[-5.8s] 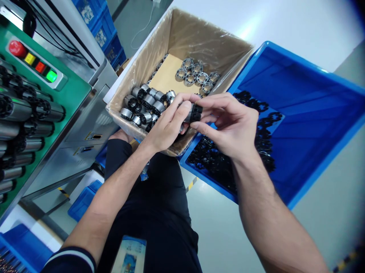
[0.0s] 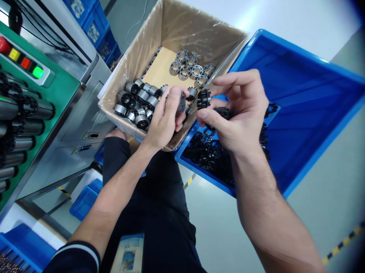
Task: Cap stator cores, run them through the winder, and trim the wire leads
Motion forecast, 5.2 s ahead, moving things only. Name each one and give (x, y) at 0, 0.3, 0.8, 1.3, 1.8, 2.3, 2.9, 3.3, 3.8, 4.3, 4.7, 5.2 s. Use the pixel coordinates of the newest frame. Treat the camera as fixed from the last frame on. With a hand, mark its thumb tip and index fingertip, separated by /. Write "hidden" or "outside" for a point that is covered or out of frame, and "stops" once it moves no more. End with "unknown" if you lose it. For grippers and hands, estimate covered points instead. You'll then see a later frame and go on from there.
silver stator core: (180, 103) (187, 105) (186, 107) hidden hidden hidden (145, 76) stops
silver stator core: hidden hidden hidden hidden hidden (170, 66) (182, 99) (187, 100) (172, 93) (186, 103) (182, 101) (189, 99)
silver stator core: hidden hidden hidden hidden hidden (165, 84) (179, 122) (179, 121) (170, 113) (176, 121) (176, 122) (179, 122)
bunch of black plastic end caps: (216, 108) (216, 113) (215, 115) (222, 95) (215, 96) (211, 98) (212, 103) (214, 107) (220, 100) (217, 100) (203, 98) (198, 100)
left hand: (169, 80)/(190, 95) (183, 92)/(197, 97) (199, 96)/(202, 99) (166, 69)/(162, 64) (173, 77)/(176, 66) (165, 55)/(173, 66) (182, 74)/(200, 91) (200, 80)/(204, 81) (171, 63)/(178, 93) (194, 75)/(196, 99) (184, 85)/(195, 100) (192, 78)/(203, 90)
right hand: (192, 113)/(206, 91) (183, 119)/(196, 95) (178, 120)/(192, 107) (205, 91)/(205, 84) (192, 96)/(196, 93) (191, 110)/(197, 85) (184, 108)/(194, 89) (180, 109)/(194, 97) (227, 83)/(220, 84) (199, 99)/(210, 91) (201, 98)/(199, 85) (199, 95)/(199, 93)

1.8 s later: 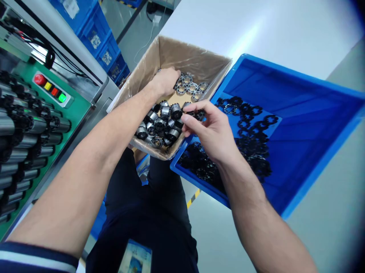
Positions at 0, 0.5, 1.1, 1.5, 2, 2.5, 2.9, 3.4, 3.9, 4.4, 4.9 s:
silver stator core: hidden (164, 89) (172, 116) (176, 117) (164, 111) (176, 120) (173, 118) (178, 117) (180, 117) stops
silver stator core: hidden (160, 103) (170, 135) (169, 135) (162, 128) (168, 135) (168, 135) (170, 135) (172, 135) hidden hidden
bunch of black plastic end caps: (197, 115) (190, 118) (193, 121) (196, 124) (201, 119) (197, 119) (186, 117) (184, 118) (186, 119) (189, 119) (187, 123)
left hand: (172, 93)/(174, 85) (160, 81)/(165, 90) (168, 99)/(187, 110) (180, 105)/(189, 103) (158, 92)/(169, 112) (177, 100)/(184, 116) (173, 105)/(183, 117) (177, 102)/(189, 110) (177, 106)/(190, 110) (188, 114)/(194, 111) (192, 112)/(195, 112)
right hand: (177, 116)/(184, 111) (173, 128)/(182, 107) (170, 126)/(181, 109) (168, 125)/(181, 115) (201, 107)/(202, 105) (181, 119)/(194, 110) (182, 118)/(184, 106) (182, 115)/(187, 112) (184, 112)/(188, 114) (186, 114)/(190, 118) (181, 114)/(185, 113)

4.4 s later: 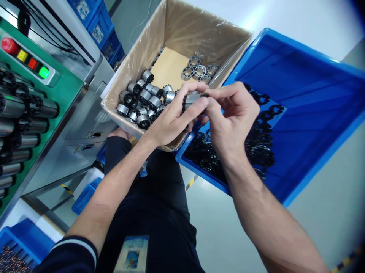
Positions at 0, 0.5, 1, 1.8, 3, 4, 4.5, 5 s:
silver stator core: (193, 101) (193, 103) hidden hidden (160, 81) stops
silver stator core: hidden hidden hidden (159, 93) (179, 110) (181, 108) (183, 107) (186, 110)
bunch of black plastic end caps: hidden hidden hidden (207, 151) (233, 101) (225, 106) (217, 110) (218, 107)
left hand: (206, 94)/(210, 92) (214, 91)/(213, 93) unknown
right hand: (200, 96)/(203, 101) (198, 94)/(198, 95) (192, 132)/(201, 121) (186, 155)/(184, 145) (208, 115)/(224, 104) (182, 125)/(212, 112) (181, 121)/(211, 115) (185, 121)/(210, 112)

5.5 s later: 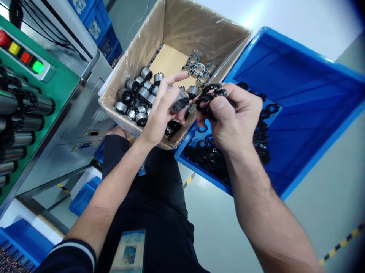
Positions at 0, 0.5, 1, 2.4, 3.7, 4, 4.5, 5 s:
silver stator core: (179, 102) (179, 105) (178, 105) (179, 105) (168, 101) hidden hidden hidden
bunch of black plastic end caps: (212, 101) (210, 107) (206, 110) (205, 110) (224, 97) (245, 84) (263, 78) (229, 101)
left hand: (187, 82)/(187, 80) (193, 96)/(189, 103) (166, 82)/(184, 97) (174, 74)/(194, 108) (191, 93)/(180, 100) (171, 97)/(167, 80) (182, 81)/(190, 69) (178, 45)/(187, 67)
right hand: (207, 99)/(203, 112) (178, 122)/(194, 114) (179, 121)/(185, 113) (185, 116)/(187, 114) (196, 104)/(202, 99) (244, 81)/(250, 70) (265, 86)/(265, 71) (221, 103)/(217, 71)

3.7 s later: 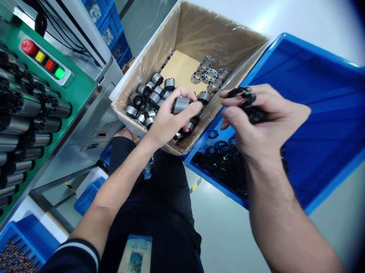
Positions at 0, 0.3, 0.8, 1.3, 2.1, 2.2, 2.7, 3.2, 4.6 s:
silver stator core: hidden hidden hidden (199, 70) (195, 108) (195, 109) (194, 113) (180, 106) (205, 112)
silver stator core: hidden hidden hidden (189, 92) (188, 128) (188, 128) (186, 127) (183, 126) hidden
bunch of black plastic end caps: (246, 105) (271, 92) (290, 85) (253, 110) (228, 118) (228, 120) (230, 123) (243, 115) (231, 116)
left hand: (208, 99)/(194, 106) (185, 102)/(181, 85) (194, 85)/(203, 73) (196, 51)/(204, 72) (194, 86)/(214, 101) (192, 87)/(210, 109) (187, 87)/(203, 116) (199, 77)/(199, 103) (213, 93)/(218, 109)
right hand: (214, 111)/(220, 106) (271, 89)/(276, 77) (294, 95)/(291, 78) (245, 112)/(239, 78) (195, 123)/(203, 99) (196, 123)/(203, 102) (194, 126)/(197, 106) (214, 120)/(228, 93) (194, 123)/(211, 111)

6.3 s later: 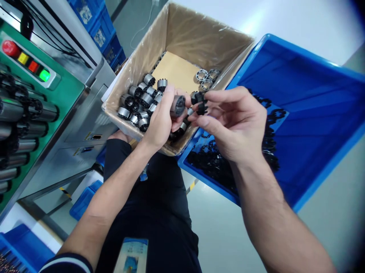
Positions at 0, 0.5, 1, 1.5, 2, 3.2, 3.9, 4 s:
silver stator core: (177, 105) (183, 108) (188, 114) (171, 106) (172, 108) (178, 110) (178, 113) (182, 115)
bunch of black plastic end caps: (199, 103) (190, 108) (195, 111) hidden hidden hidden hidden hidden
bunch of black plastic end caps: hidden hidden hidden hidden hidden (232, 105) (218, 112) (220, 113)
left hand: (164, 76)/(188, 106) (186, 87)/(195, 104) (198, 88)/(200, 110) (200, 87)/(190, 101) (199, 95)/(190, 106) (200, 87)/(193, 107) (209, 113)/(190, 111) (215, 123)/(193, 114)
right hand: (192, 123)/(202, 100) (179, 125)/(193, 99) (213, 101)/(215, 95) (195, 131)/(205, 117) unknown

